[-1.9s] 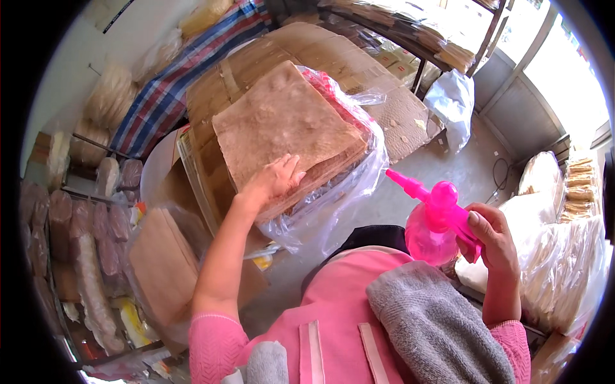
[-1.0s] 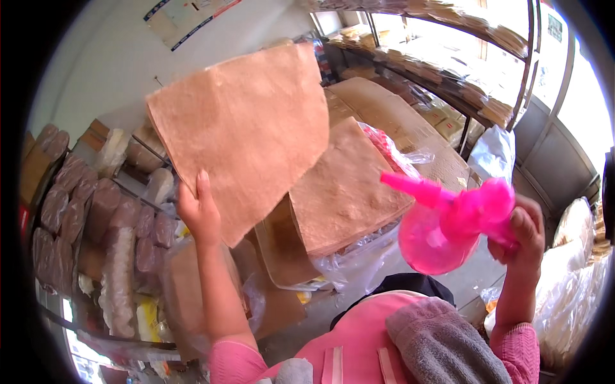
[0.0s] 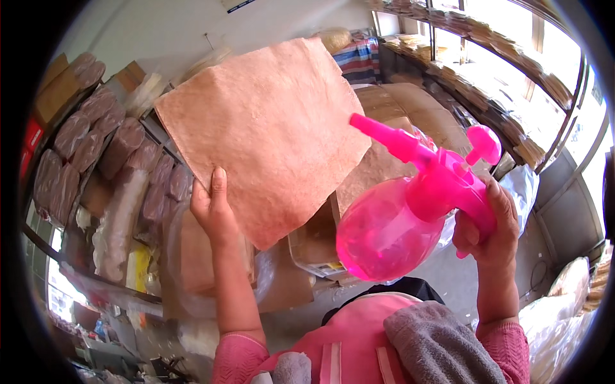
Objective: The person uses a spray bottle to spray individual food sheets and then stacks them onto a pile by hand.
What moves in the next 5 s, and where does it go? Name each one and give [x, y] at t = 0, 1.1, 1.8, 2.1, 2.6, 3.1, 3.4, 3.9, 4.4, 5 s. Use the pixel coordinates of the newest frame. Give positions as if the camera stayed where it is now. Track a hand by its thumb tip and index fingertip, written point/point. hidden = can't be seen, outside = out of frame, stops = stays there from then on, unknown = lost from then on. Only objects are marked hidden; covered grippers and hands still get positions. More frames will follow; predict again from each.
pink pump spray bottle: [415, 206] [378, 228] [428, 251] [438, 247] [435, 246] [436, 246] [451, 227] [444, 170] [483, 222] [459, 197]
tan rectangular food sheet: [264, 136] [194, 198] [211, 241] stops
left hand: [216, 169]/[217, 160] [166, 246]/[164, 240] [202, 274]/[192, 289] [203, 274]/[191, 289] [206, 270]/[193, 290] [249, 258]/[238, 246] [249, 258]/[238, 246] [297, 248]/[289, 234] [289, 267]/[282, 257] [297, 253]/[290, 241]
right hand: [487, 186]/[466, 203] [430, 175]/[422, 189] [485, 208]/[473, 231] [490, 206]/[479, 225] [491, 203]/[478, 227] [490, 206]/[478, 226] [489, 172]/[480, 197] [456, 117]/[459, 138] [485, 169]/[491, 192] [478, 143]/[476, 165]

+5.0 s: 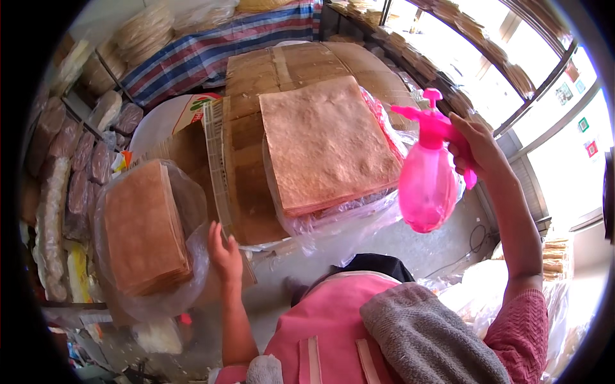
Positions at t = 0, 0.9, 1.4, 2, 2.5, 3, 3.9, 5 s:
pink pump spray bottle: [429, 171] [461, 248] [462, 251] [488, 175] [443, 221] [435, 202] [340, 235] [409, 200]
tan rectangular food sheet: [327, 142] [327, 142] [330, 124] [246, 60] [221, 61] [190, 71] [119, 179] [143, 221]
left hand: [232, 237]/[221, 224] [346, 195]/[343, 168] [342, 154]/[341, 149] [176, 99]/[175, 87] [117, 126]/[123, 107] [88, 167]/[90, 142] [103, 245]/[103, 239] [139, 266]/[129, 282]
right hand: [456, 115]/[450, 139] [495, 240]/[480, 250] [494, 242]/[479, 256] [554, 183]/[536, 182] [489, 194]/[474, 206] [496, 177]/[474, 190] [427, 184]/[401, 189] [414, 150]/[425, 173]

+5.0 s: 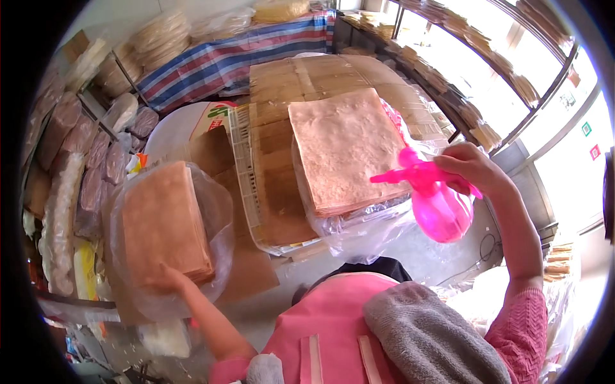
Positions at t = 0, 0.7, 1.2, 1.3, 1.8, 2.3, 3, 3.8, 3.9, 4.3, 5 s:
pink pump spray bottle: [435, 197] [473, 184] [426, 169] [438, 170] [481, 222] [480, 242] [484, 247] [486, 249] [486, 249] [486, 248] [515, 202]
tan rectangular food sheet: [348, 149] [348, 149] [348, 149] [348, 149] [348, 149] [348, 149] [348, 149] [354, 148] [353, 147] [358, 146] [328, 64]
left hand: [158, 264]/[145, 281] [196, 271]/[181, 270] [204, 263]/[188, 261] [208, 262]/[190, 259] [378, 199]/[371, 170] [376, 196]/[371, 169] [373, 194]/[382, 172] [370, 200]/[386, 175] [370, 197]/[386, 175] [376, 188]/[386, 170] [279, 67]/[271, 67]
right hand: [439, 154]/[449, 173] [480, 134]/[481, 156] [444, 120]/[444, 142] [456, 119]/[454, 140] [517, 199]/[503, 212] [509, 237]/[496, 245] [503, 248]/[493, 253] [502, 250]/[492, 256] [502, 250]/[492, 257] [500, 251]/[491, 256] [553, 194]/[534, 206]

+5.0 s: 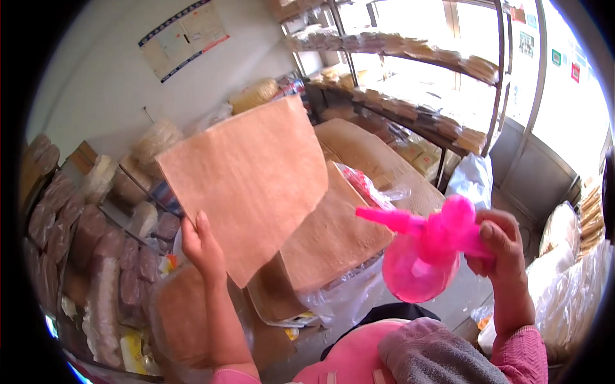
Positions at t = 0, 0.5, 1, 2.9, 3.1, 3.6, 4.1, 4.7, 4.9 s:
pink pump spray bottle: [430, 250] [384, 237] [331, 250] [249, 335] [231, 362] [290, 347] [293, 349] [293, 355] [274, 364]
tan rectangular food sheet: [248, 182] [216, 198] [197, 211] [197, 315] stops
left hand: [199, 215]/[200, 212] [150, 257]/[153, 248] [134, 271]/[136, 262] [180, 350]/[176, 359] [216, 326]/[216, 321] [279, 339]/[288, 334] [283, 344]/[292, 340] [284, 347]/[294, 344] [286, 342]/[296, 339]
right hand: [487, 215]/[472, 237] [416, 199]/[411, 216] [398, 205]/[385, 213] [251, 313]/[265, 315] [233, 331]/[249, 344] [219, 327]/[190, 330] [192, 345]/[176, 342] [222, 339]/[188, 344] [252, 352]/[227, 357]

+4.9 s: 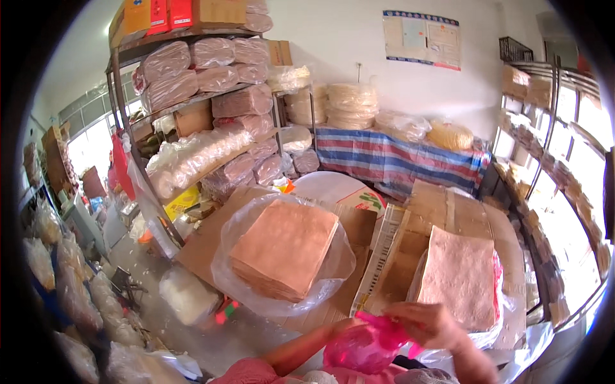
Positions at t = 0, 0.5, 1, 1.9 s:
pink pump spray bottle: [368, 344] [376, 342] [379, 350] [503, 315]
left hand: [369, 334]/[376, 338] [372, 334]/[379, 338] [382, 337]/[387, 343] [417, 302]/[416, 305]
right hand: [414, 323]/[395, 313] [438, 309]/[426, 296] [477, 304]/[471, 295] [556, 290]/[528, 308]

